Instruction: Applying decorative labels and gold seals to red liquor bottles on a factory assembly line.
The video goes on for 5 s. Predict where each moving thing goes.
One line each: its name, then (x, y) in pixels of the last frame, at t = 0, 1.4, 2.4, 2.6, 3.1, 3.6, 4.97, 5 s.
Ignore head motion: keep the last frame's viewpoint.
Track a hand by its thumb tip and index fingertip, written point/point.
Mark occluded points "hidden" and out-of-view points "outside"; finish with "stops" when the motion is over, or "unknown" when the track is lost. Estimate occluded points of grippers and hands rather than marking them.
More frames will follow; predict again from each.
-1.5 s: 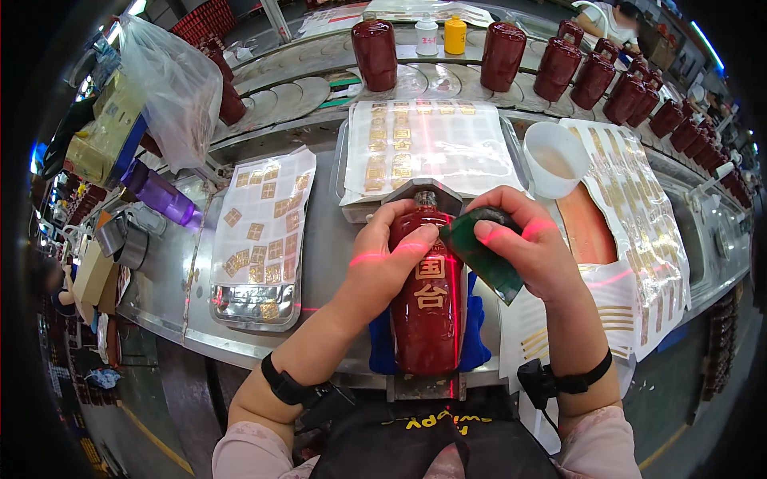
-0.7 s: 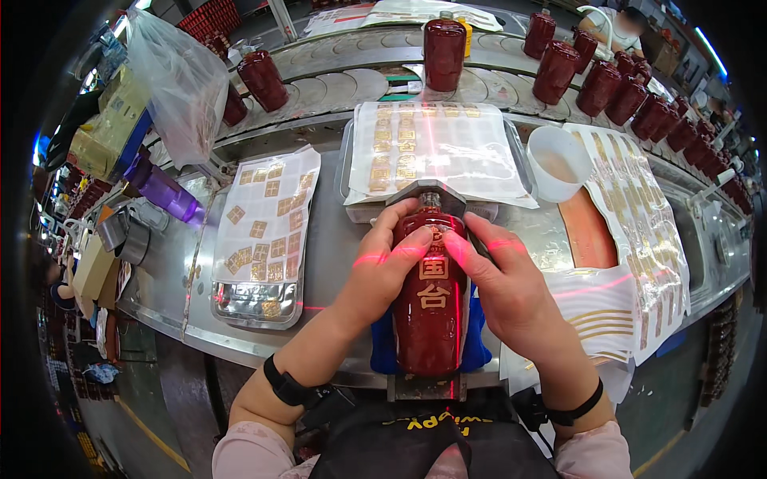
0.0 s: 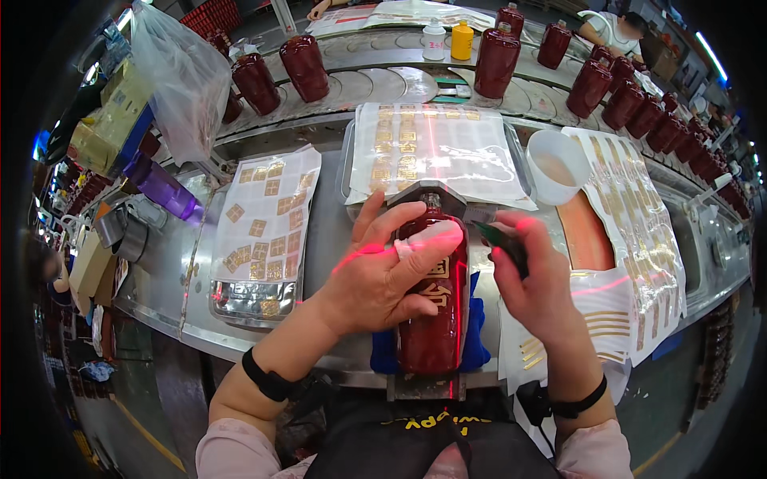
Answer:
red liquor bottle with gold lettering: (430, 291) (428, 287) (420, 284) (416, 283) (393, 293) (382, 293) (433, 287) (433, 287)
dark green plastic squeegee: (503, 243) (483, 279) hidden hidden hidden hidden (641, 268) (645, 259)
left hand: (441, 318)/(448, 237) (434, 370)/(457, 299) (415, 367)/(362, 274) (410, 363)/(359, 276) (367, 377)/(319, 293) (361, 359)/(319, 296) (650, 155)/(647, 156) (645, 148)/(642, 149)
right hand: (500, 258)/(499, 224) (492, 258)/(485, 258) (637, 302)/(627, 284) (675, 291)/(674, 281) (669, 248)/(673, 256) (671, 244)/(671, 251) (653, 222)/(638, 214) (656, 214)/(642, 208)

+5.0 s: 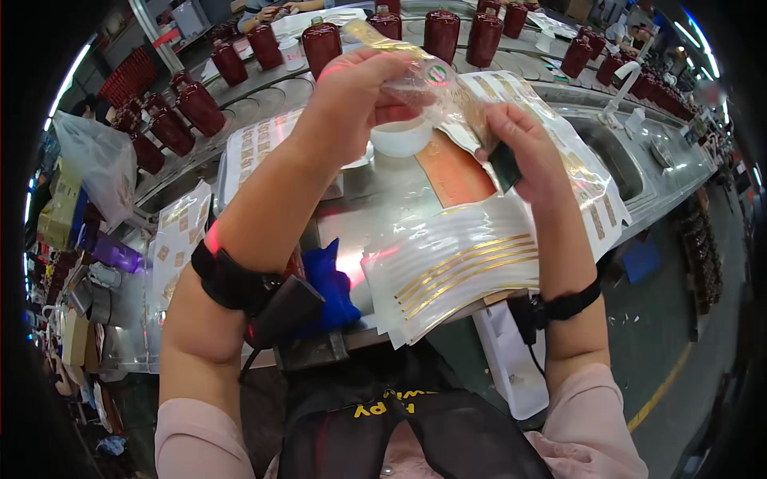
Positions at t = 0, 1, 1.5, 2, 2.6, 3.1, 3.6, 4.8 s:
dark green plastic squeegee: (503, 166) hidden hidden hidden hidden hidden hidden (328, 257)
gold band decal with round green emblem: (436, 78) (480, 112) (262, 298) (290, 281) stops
left hand: (410, 55)/(425, 59) (284, 164)/(303, 159) (250, 305)/(252, 303) (265, 288)/(264, 294) (266, 286)/(262, 294) (268, 285)/(261, 292) (269, 287)/(261, 294) (277, 285)/(257, 259)
right hand: (491, 114)/(477, 117) (488, 86)/(500, 78) (293, 263)/(318, 241) (336, 263)/(351, 259) (335, 261)/(350, 258) (338, 245)/(341, 237) (299, 276)/(312, 233) (307, 275)/(314, 225)

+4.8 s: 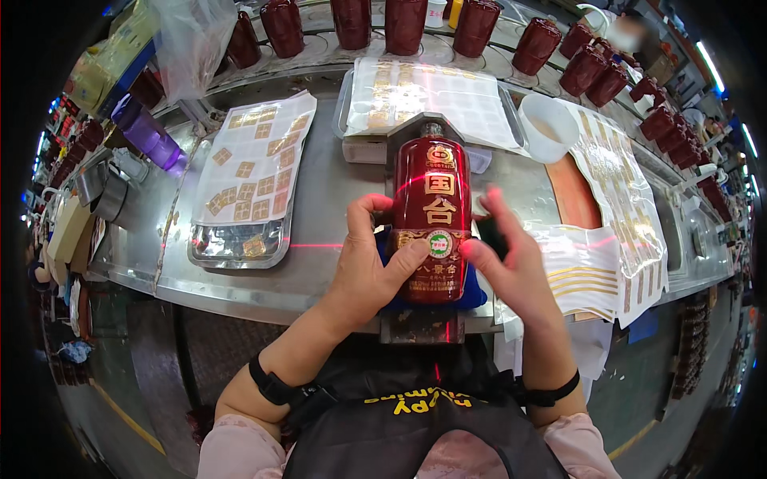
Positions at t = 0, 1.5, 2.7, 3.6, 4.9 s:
dark green plastic squeegee: (489, 234) (485, 273) (504, 265) (490, 222) (491, 200)
left hand: (427, 245)/(387, 204) (408, 243)/(380, 189) (428, 298)/(387, 217) (433, 301)/(391, 211) (422, 270)/(409, 217)
right hand: (462, 244)/(476, 193) (493, 250)/(487, 245) (514, 249)/(513, 224) (460, 269)/(470, 229) (485, 209)/(466, 188)

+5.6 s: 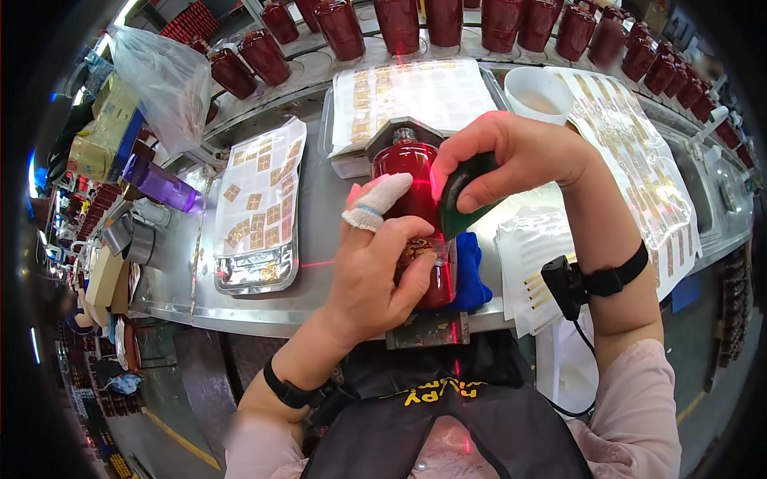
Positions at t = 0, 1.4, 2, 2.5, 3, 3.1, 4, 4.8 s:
dark green plastic squeegee: (466, 198) (504, 194) (469, 259) (477, 247) (486, 261) (480, 265) (479, 248) (437, 311)
left hand: (425, 256)/(424, 231) (438, 312)/(411, 242) (424, 312)/(386, 245) (423, 293)/(446, 251) (422, 298)/(424, 235) (423, 299)/(424, 238) (424, 298)/(431, 243) (415, 303)/(384, 253)
right hand: (465, 215)/(446, 196) (488, 237)/(476, 216) (473, 245)/(473, 221) (475, 231)/(482, 212) (488, 242)/(483, 231) (481, 249)/(477, 237) (476, 236)/(476, 224) (460, 315)/(439, 306)

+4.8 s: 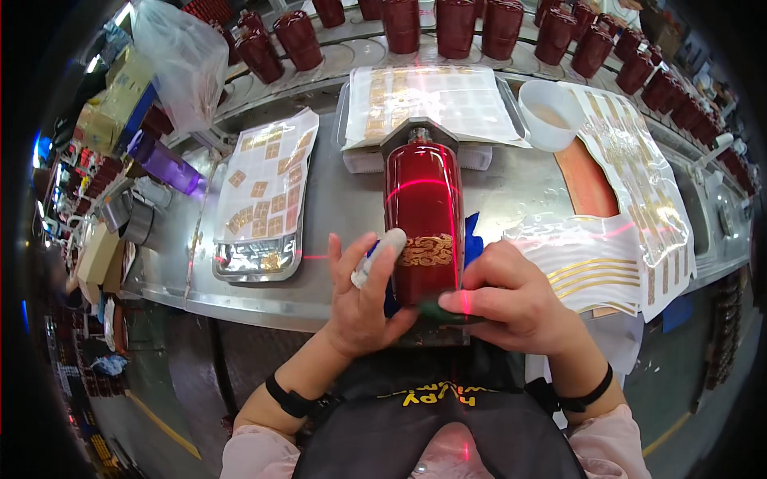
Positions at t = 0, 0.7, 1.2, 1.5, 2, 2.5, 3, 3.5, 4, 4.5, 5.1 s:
dark green plastic squeegee: (443, 310) (503, 237) (473, 247) (475, 250) (476, 248) (497, 271) (488, 276) (490, 275) (497, 265) (476, 253) (473, 250)
gold band decal with round green emblem: (425, 250) (441, 248) (440, 244) (439, 244) (444, 245) stops
left hand: (418, 302)/(394, 249) (431, 303)/(423, 247) (432, 301)/(429, 252) (431, 302)/(430, 251) (430, 300)/(431, 244) (430, 301)/(440, 263) (432, 301)/(425, 240) (432, 299)/(436, 251) (436, 299)/(445, 248) unknown
right hand: (465, 315)/(448, 304) (496, 250)/(501, 231) (472, 276)/(444, 246) (472, 277)/(441, 249) (475, 276)/(443, 249) (502, 249)/(495, 227) (488, 257)/(477, 236) (490, 261)/(481, 239) (504, 252)/(501, 230) (475, 285)/(451, 246) (473, 286)/(452, 248)

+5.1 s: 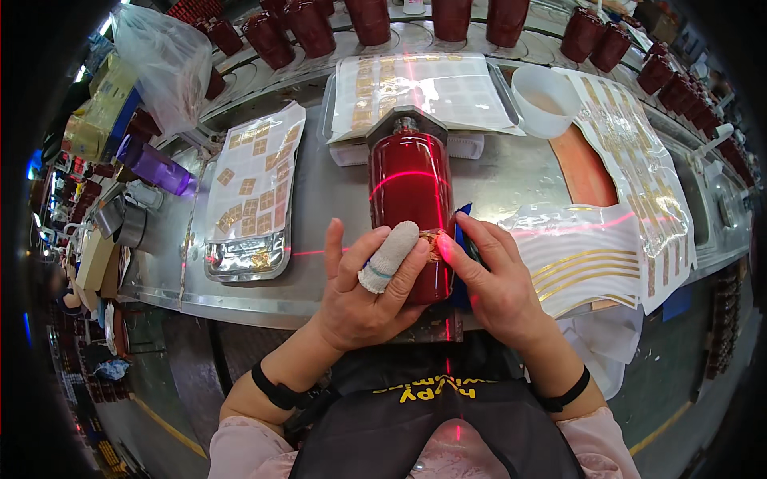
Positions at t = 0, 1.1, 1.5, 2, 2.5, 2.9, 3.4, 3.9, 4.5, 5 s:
dark green plastic squeegee: (465, 243) (430, 306) (442, 224) (491, 245) (440, 314) (439, 248) (424, 297) (428, 326) (483, 199) (439, 242)
gold band decal with round green emblem: (433, 244) (416, 245) (416, 244) (422, 240) (411, 241) (415, 242) (420, 240) (421, 241) stops
left hand: (420, 295)/(422, 244) (411, 292)/(385, 236) (415, 294)/(374, 226) (410, 293)/(436, 274) (405, 297)/(399, 260) (407, 293)/(374, 233) (420, 292)/(369, 212) (427, 294)/(374, 211) (432, 300)/(397, 229) (433, 293)/(366, 211)
right hand: (466, 281)/(442, 242) (451, 306)/(438, 293) (466, 256)/(454, 221) (483, 260)/(488, 235) (460, 311)/(432, 299) (468, 278)/(446, 251) (454, 306)/(428, 287) (454, 332)/(425, 324) (479, 213)/(477, 186) (448, 280)/(422, 252)

